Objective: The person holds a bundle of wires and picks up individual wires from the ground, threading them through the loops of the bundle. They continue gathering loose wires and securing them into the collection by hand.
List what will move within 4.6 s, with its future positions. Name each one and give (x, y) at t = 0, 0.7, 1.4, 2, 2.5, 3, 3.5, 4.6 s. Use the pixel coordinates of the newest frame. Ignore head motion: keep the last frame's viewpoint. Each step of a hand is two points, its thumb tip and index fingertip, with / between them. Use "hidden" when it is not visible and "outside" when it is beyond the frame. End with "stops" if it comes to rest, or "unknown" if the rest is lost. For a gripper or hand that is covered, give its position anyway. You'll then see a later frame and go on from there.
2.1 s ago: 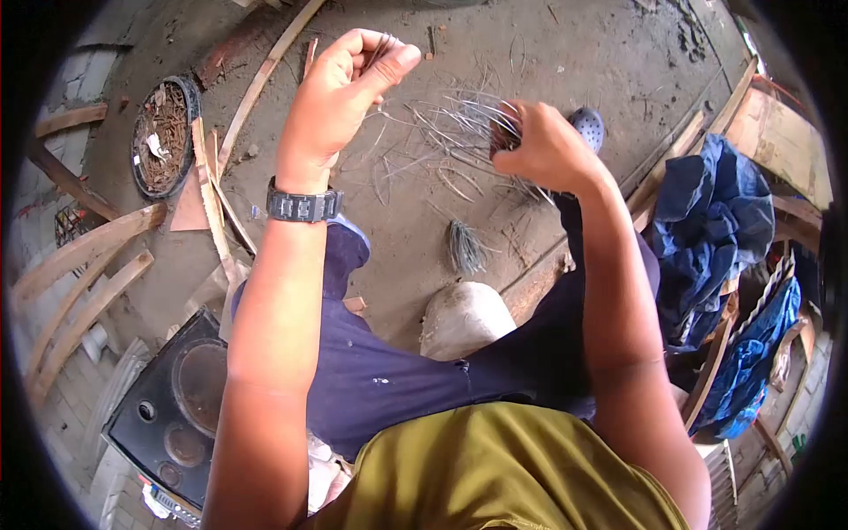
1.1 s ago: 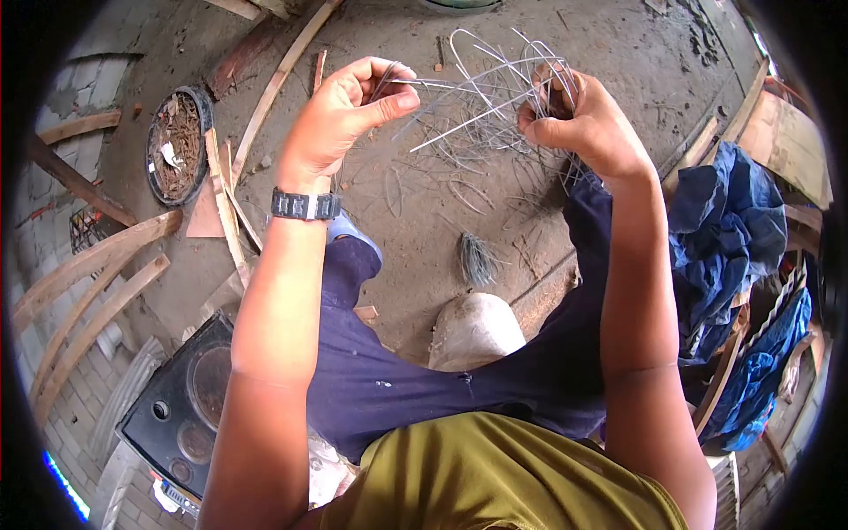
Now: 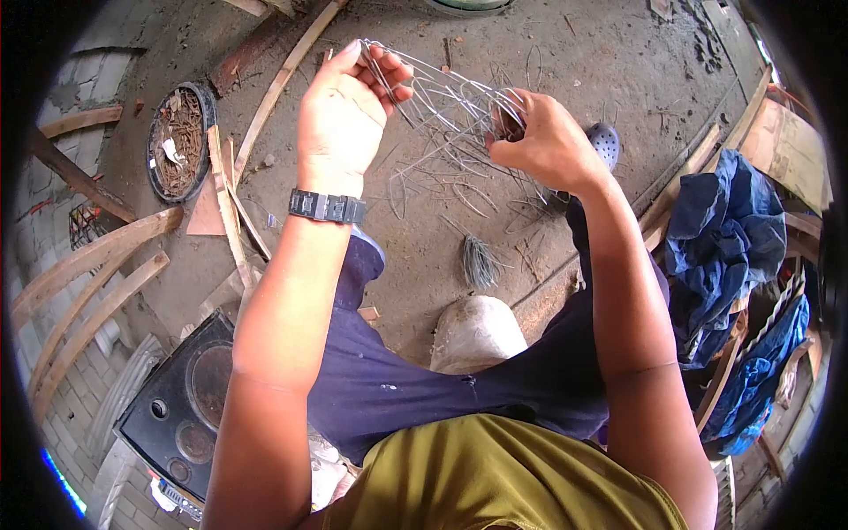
bundle of folded gray wires: (378, 69) (340, 49) (362, 77) (429, 92) (356, 72) (386, 99) (443, 101) (454, 110)
tangle of loose gray wires: (466, 111) (494, 95) (498, 100) (492, 121) (505, 102) (519, 85) stops
left hand: (356, 51)/(380, 54) (358, 45)/(362, 45) (313, 41)/(330, 58) (471, 118)/(455, 101) (351, 51)/(359, 47) (377, 51)/(387, 64) (452, 93)/(462, 92) (466, 109)/(481, 104)
right hand: (496, 148)/(510, 134) (512, 137)/(527, 126) (510, 140)/(526, 127) (495, 157)/(507, 139) (512, 140)/(527, 125) (512, 119)/(528, 111) (497, 111)/(511, 105) (485, 106)/(490, 107)

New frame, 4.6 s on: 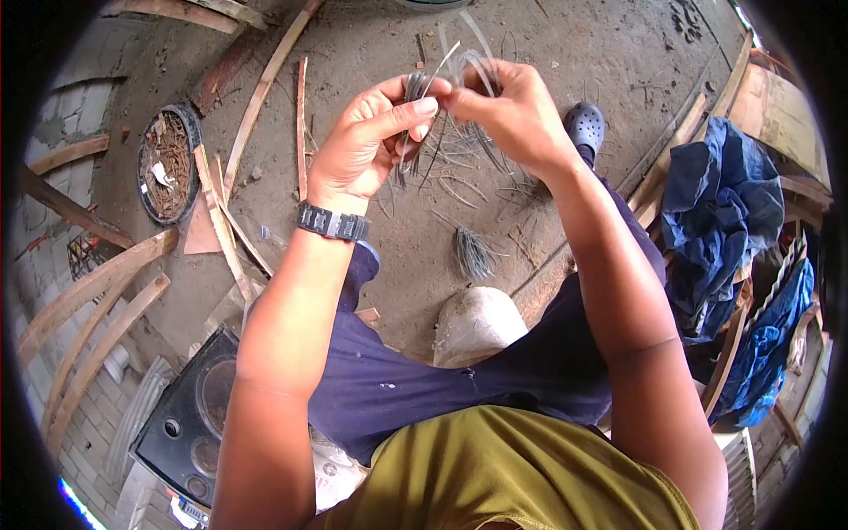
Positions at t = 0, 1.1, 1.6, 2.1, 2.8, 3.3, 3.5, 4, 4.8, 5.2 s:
bundle of folded gray wires: (415, 103) (417, 96) (397, 90) (419, 113) (372, 80) (396, 97) (398, 104) (412, 107) (370, 98) (368, 126)
tangle of loose gray wires: (474, 69) (475, 78) (469, 72) (480, 69) (539, 40) (460, 70) (439, 94) (449, 87) hidden hidden
left hand: (426, 101)/(442, 94) (434, 129)/(444, 94) (415, 91)/(420, 94) (448, 102)/(453, 97) (406, 89)/(401, 62) (405, 81)/(420, 63) (365, 58)/(418, 71) (396, 68)/(429, 100) (381, 85)/(393, 77) (375, 82)/(384, 79)
right hand: (448, 96)/(455, 96) (457, 119)/(468, 96) (441, 92)/(447, 103) (454, 60)/(450, 82) (536, 40)/(532, 22) (458, 84)/(450, 53) (434, 111)/(425, 69) (446, 97)/(448, 57) (445, 64)/(427, 46) (397, 73)/(394, 56)

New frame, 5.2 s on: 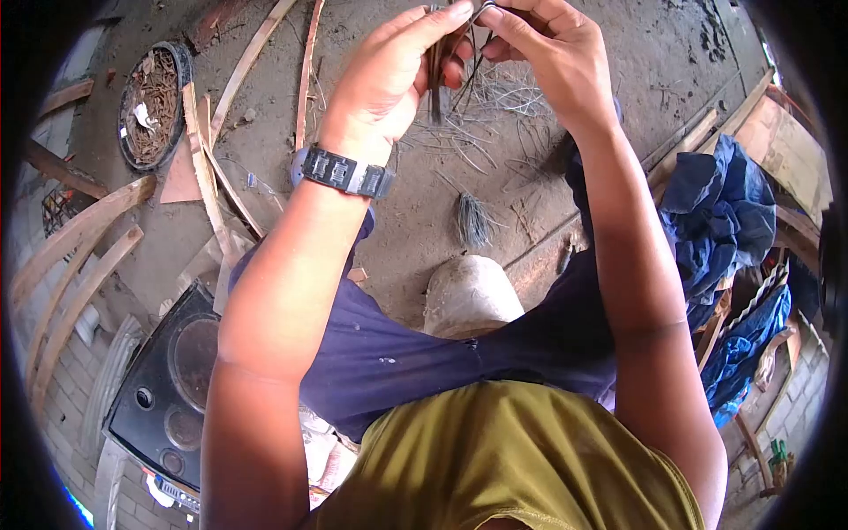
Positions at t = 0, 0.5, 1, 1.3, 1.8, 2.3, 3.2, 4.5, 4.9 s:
bundle of folded gray wires: (437, 64) (391, 44) (381, 47) (388, 39) (403, 12) (467, 32) (388, 28) (422, 5) (422, 17)
tangle of loose gray wires: hidden (468, 110) (480, 103) (489, 108) (543, 91) (570, 69) (569, 52) (607, 51) (621, 59)
left hand: (460, 17)/(469, 18) (410, 8)/(423, 17) (384, 13)/(398, 22) outside/(408, 8) outside/(430, 11) (504, 52)/(480, 47) outside (459, 19)/(454, 3) (456, 6)/outside
right hand: (487, 15)/outside (492, 101)/(498, 74) (469, 127)/(468, 112) (485, 134)/(492, 126) (550, 127)/(563, 118) (560, 93)/(569, 88) (569, 72)/(570, 62) (606, 30)/(616, 40) (616, 28)/(613, 38)

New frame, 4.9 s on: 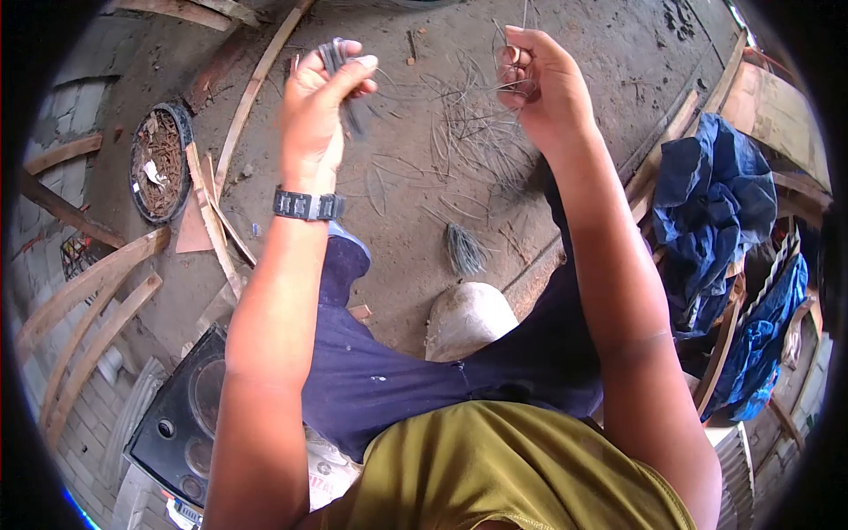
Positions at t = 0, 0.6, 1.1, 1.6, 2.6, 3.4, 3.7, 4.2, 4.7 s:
bundle of folded gray wires: (341, 79) (426, 101) (403, 107) (365, 72) (395, 102) (357, 93) (391, 92) (373, 95) (413, 95)
tangle of loose gray wires: (514, 64) (482, 92) (534, 61) (561, 49) (426, 78) (512, 56) (467, 77) (460, 78) (436, 116)
left hand: (365, 63)/(362, 49) (458, 126)/(452, 93) (417, 93)/(423, 77) (393, 76)/(391, 54) (397, 89)/(408, 72) (365, 67)/(369, 57) (399, 110)/(389, 88) (395, 111)/(377, 61) (399, 64)/(412, 50)
right hand: (515, 33)/(519, 44) (494, 39)/(489, 49) (529, 27)/(524, 40) (576, 29)/(560, 28) (426, 105)/(433, 68) (513, 23)/(502, 14) (460, 82)/(464, 72) (460, 86)/(462, 73) (438, 133)/(441, 112)

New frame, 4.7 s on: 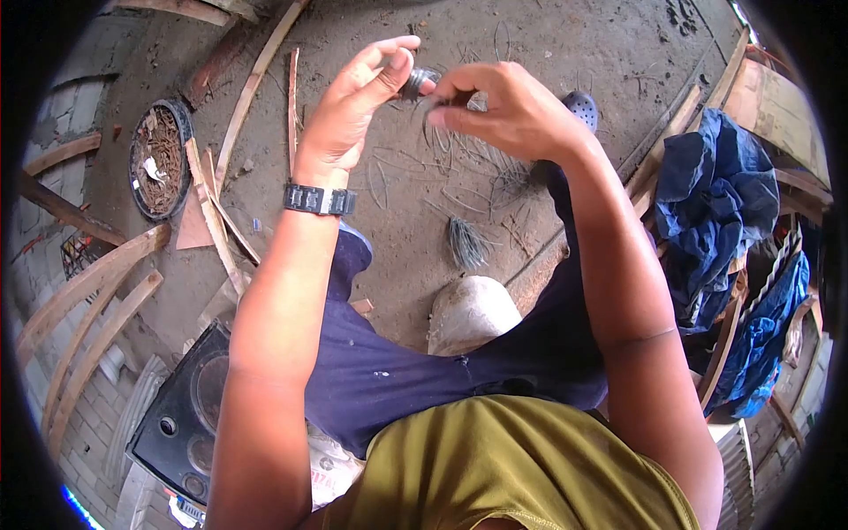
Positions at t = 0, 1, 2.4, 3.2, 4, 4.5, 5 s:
bundle of folded gray wires: (416, 85) (324, 115) (375, 488) outside outside outside outside
single bent gray wire: (472, 201) (459, 198) (507, 464) outside (487, 496) (523, 509) outside
left hand: (402, 53)/(415, 40) (308, 75)/(301, 71) (380, 498)/(331, 484) outside outside outside outside
right hand: (442, 124)/(445, 103) (458, 192)/(461, 185) (469, 445)/(465, 424) (514, 516)/(501, 501) (486, 501)/(497, 482) (484, 511)/(497, 487) outside

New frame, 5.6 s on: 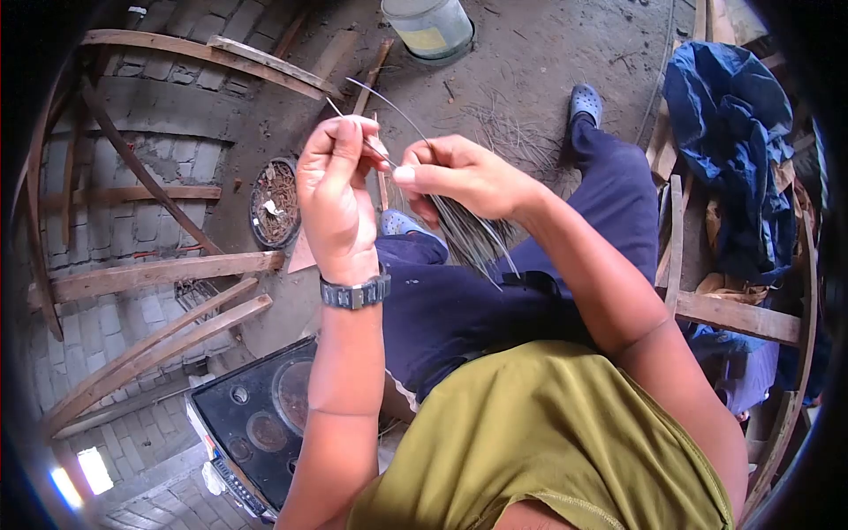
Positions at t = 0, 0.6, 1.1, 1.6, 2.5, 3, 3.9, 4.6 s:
bundle of folded gray wires: (464, 228) (461, 267) (474, 263) (507, 272) (488, 266) (483, 258) (473, 136) (509, 241)
single bent gray wire: (398, 140) (382, 172) (401, 167) (395, 195) (381, 190) (391, 181) (387, 79) hidden
left hand: (342, 127)/(364, 128) (375, 175)/(384, 164) (381, 174)/(360, 154) (402, 212)/(396, 178) (351, 191)/(379, 172) (347, 163)/(364, 169) (335, 75)/(333, 73) (368, 87)/(368, 82)
right hand: (400, 181)/(421, 194) (405, 222)/(410, 220) (414, 185)/(416, 211) (434, 208)/(434, 244) (408, 212)/(413, 238) (419, 216)/(431, 217) (409, 102)/(417, 105) (494, 215)/(506, 212)

